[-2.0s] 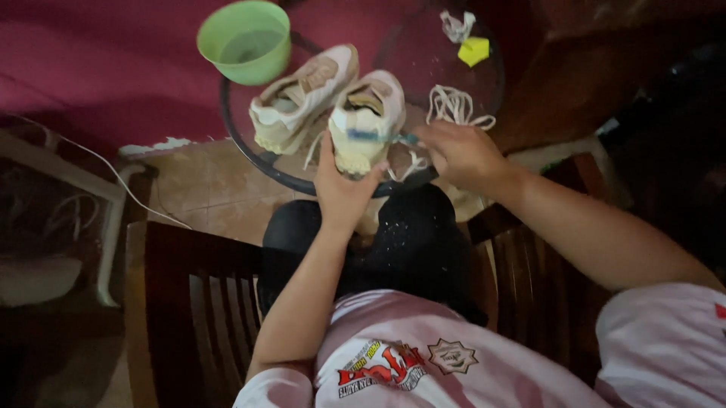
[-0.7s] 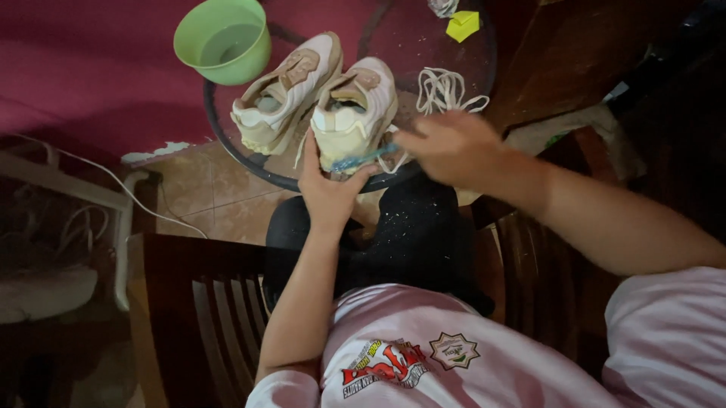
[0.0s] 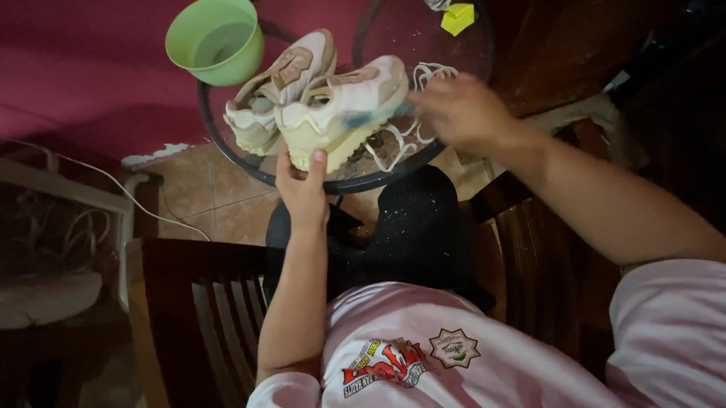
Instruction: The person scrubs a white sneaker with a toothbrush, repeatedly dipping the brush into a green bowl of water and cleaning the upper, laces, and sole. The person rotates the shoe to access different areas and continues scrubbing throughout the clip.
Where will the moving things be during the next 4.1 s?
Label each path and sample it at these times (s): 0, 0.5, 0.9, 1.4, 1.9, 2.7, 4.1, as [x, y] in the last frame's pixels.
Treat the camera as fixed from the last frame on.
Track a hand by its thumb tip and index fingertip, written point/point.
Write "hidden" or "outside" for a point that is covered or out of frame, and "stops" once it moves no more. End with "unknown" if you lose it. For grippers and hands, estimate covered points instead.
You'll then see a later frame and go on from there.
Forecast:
white and beige sneaker: [340, 113] [337, 114] [339, 114] [339, 118] [336, 120] [345, 123] [355, 122]
blue toothbrush: [380, 114] [364, 127] [366, 152] [378, 140] [406, 92] [379, 130] [391, 101]
left hand: [319, 149]/[295, 129] [314, 149]/[283, 134] [324, 146]/[269, 121] [319, 153]/[274, 123] [313, 161]/[282, 135] [338, 161]/[290, 130] [348, 168]/[300, 127]
right hand: [430, 111]/[407, 102] [412, 131]/[390, 115] [402, 149]/[388, 137] [420, 145]/[409, 137] [445, 102]/[439, 96] [423, 128]/[411, 117] [432, 102]/[420, 99]

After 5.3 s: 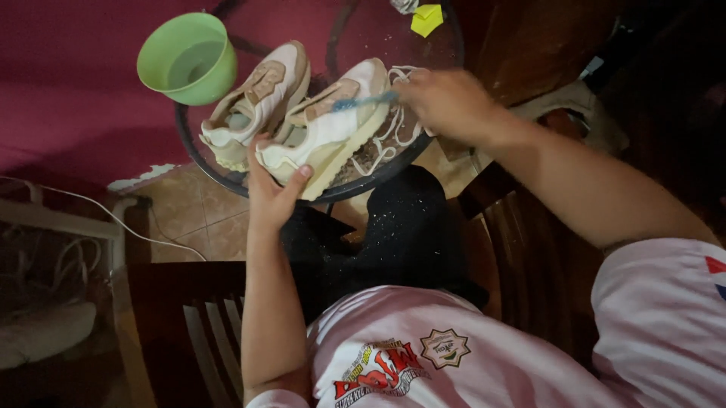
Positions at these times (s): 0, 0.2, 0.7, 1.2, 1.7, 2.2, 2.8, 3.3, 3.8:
white and beige sneaker: [326, 127] [329, 128] [328, 128] [335, 130] [339, 134] stops
blue toothbrush: [368, 101] [382, 122] [406, 97] [392, 101] [398, 87] [407, 74] [410, 59] [406, 63] [393, 78]
left hand: [306, 168]/[268, 135] [305, 166]/[272, 138] [307, 167]/[275, 139] [313, 175]/[280, 142] [322, 180]/[286, 146] stops
right hand: [411, 99]/[389, 94] [422, 112]/[407, 108] [444, 89]/[430, 85] [430, 93]/[414, 94] [437, 91]/[424, 92] [445, 75]/[438, 74] [447, 64]/[446, 65] [445, 75]/[439, 72] [434, 83]/[424, 87]

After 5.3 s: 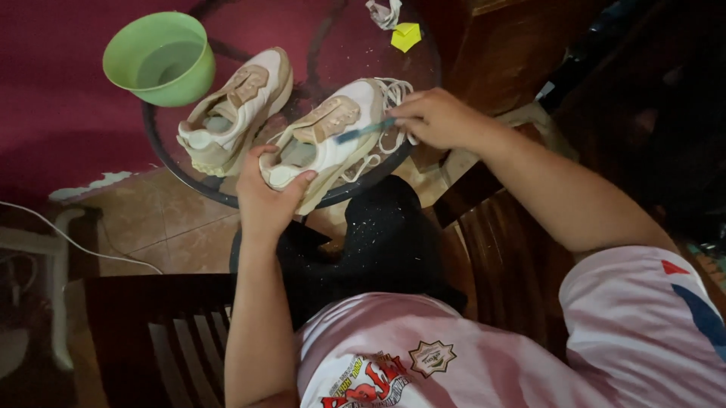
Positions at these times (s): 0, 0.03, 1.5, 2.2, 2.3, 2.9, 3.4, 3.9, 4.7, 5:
white and beige sneaker: [324, 142] [325, 142] [316, 143] [296, 154] [295, 152] [291, 157] [288, 151] [291, 151] [293, 155] [296, 156]
blue toothbrush: [368, 129] [373, 123] [392, 91] [341, 150] [355, 137] [375, 113] [362, 139] [399, 92] [369, 123] [381, 109]
left hand: [313, 172]/[272, 148] [313, 172]/[272, 148] [299, 182]/[259, 139] [269, 188]/[222, 152] [266, 187]/[219, 152] [261, 185]/[209, 149] [253, 178]/[212, 147] [258, 184]/[214, 152] [257, 186]/[211, 146] [262, 193]/[216, 150]
right hand: [399, 127]/[386, 122] [406, 120]/[393, 115] [423, 99]/[412, 94] [379, 156]/[363, 143] [389, 154]/[379, 145] [406, 136]/[395, 122] [400, 151]/[385, 139] [428, 123]/[417, 107] [412, 139]/[406, 139] [423, 123]/[416, 117]

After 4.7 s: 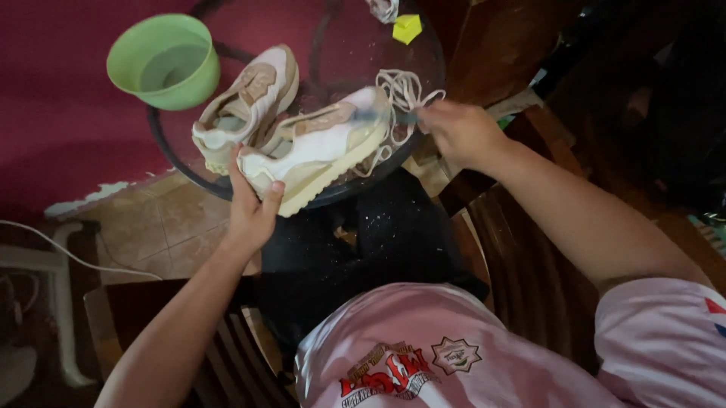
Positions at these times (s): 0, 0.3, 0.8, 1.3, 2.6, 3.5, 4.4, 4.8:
blue toothbrush: [386, 112] [398, 97] [357, 147] [351, 142] [398, 134] [398, 114] [398, 93] [392, 106]
left hand: [283, 180]/[233, 143] [288, 187]/[239, 147] [294, 196]/[243, 150] [296, 196]/[247, 151] [296, 193]/[247, 149] [290, 191]/[243, 148] [295, 199]/[248, 150] [300, 200]/[250, 146]
right hand: [430, 125]/[423, 125] [440, 108]/[432, 103] [411, 153]/[381, 131] [409, 163]/[378, 138] [439, 122]/[420, 120] [441, 116]/[424, 112] [440, 100]/[428, 95] [433, 109]/[422, 104]

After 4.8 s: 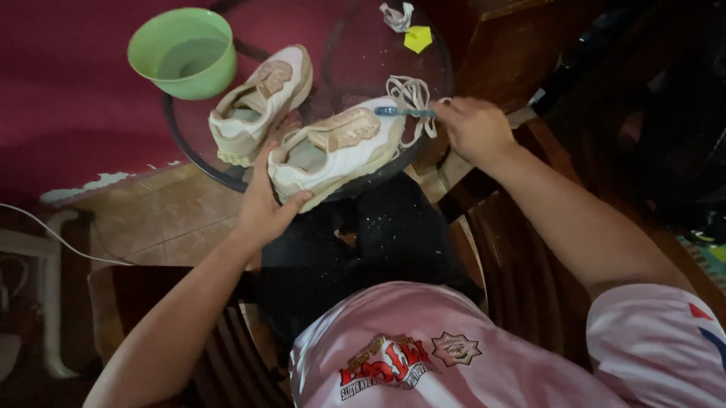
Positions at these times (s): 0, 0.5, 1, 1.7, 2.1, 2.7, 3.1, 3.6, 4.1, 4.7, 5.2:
white and beige sneaker: [337, 150] [331, 148] [335, 149] [332, 150] [338, 145] [335, 139] [350, 119] [358, 57] [342, 60] stops
white and beige sneaker: [261, 103] [261, 103] [261, 103] [261, 103] [261, 103] [261, 103] [261, 103] [261, 103] [261, 105] [301, 141] [314, 152]
blue toothbrush: [406, 111] [418, 95] [411, 106] [404, 118] [380, 142] [312, 169] [382, 92] [359, 55] [348, 75] [351, 155] [319, 200]
left hand: [314, 193]/[269, 138] [311, 190]/[271, 148] [308, 190]/[274, 137] [311, 191]/[284, 164] [334, 207]/[304, 156] [293, 184]/[295, 159] [290, 186]/[292, 161] [250, 160]/[224, 118] [244, 140]/[219, 121] [249, 174]/[228, 159] [244, 171]/[234, 145]
right hand: [445, 116]/[435, 111] [443, 112]/[437, 104] [433, 123]/[426, 111] [417, 148]/[415, 133] [399, 168]/[391, 163] [324, 212]/[320, 160] [386, 152]/[384, 122] [372, 92]/[375, 67] [364, 91]/[360, 49] [392, 161]/[373, 145] [364, 190]/[344, 182]

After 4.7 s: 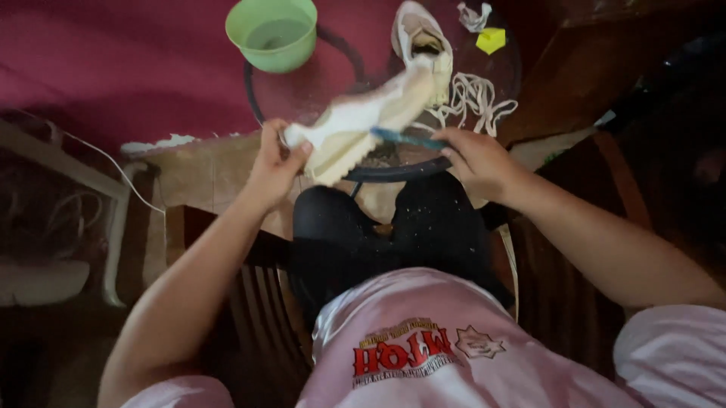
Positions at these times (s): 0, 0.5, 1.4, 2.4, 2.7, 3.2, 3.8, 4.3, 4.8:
white and beige sneaker: [360, 121] [370, 133] [372, 131] [352, 130] stops
blue toothbrush: [408, 138] [369, 178] [370, 158] [360, 59] [308, 11] [304, 22] [312, 3] [308, 11] [305, 7]
left hand: [310, 144]/[293, 127] [307, 139]/[302, 115] [320, 135]/[310, 121] [299, 132]/[288, 124] [298, 139]/[287, 126] [297, 144]/[290, 131] [293, 140]/[288, 127] [291, 137]/[286, 126] [290, 135]/[285, 124]
right hand: [447, 149]/[431, 131] [414, 175]/[395, 164] [402, 147]/[404, 154] [400, 67]/[391, 59] [357, 5]/[344, 14] outside/[327, 13] outside outside outside

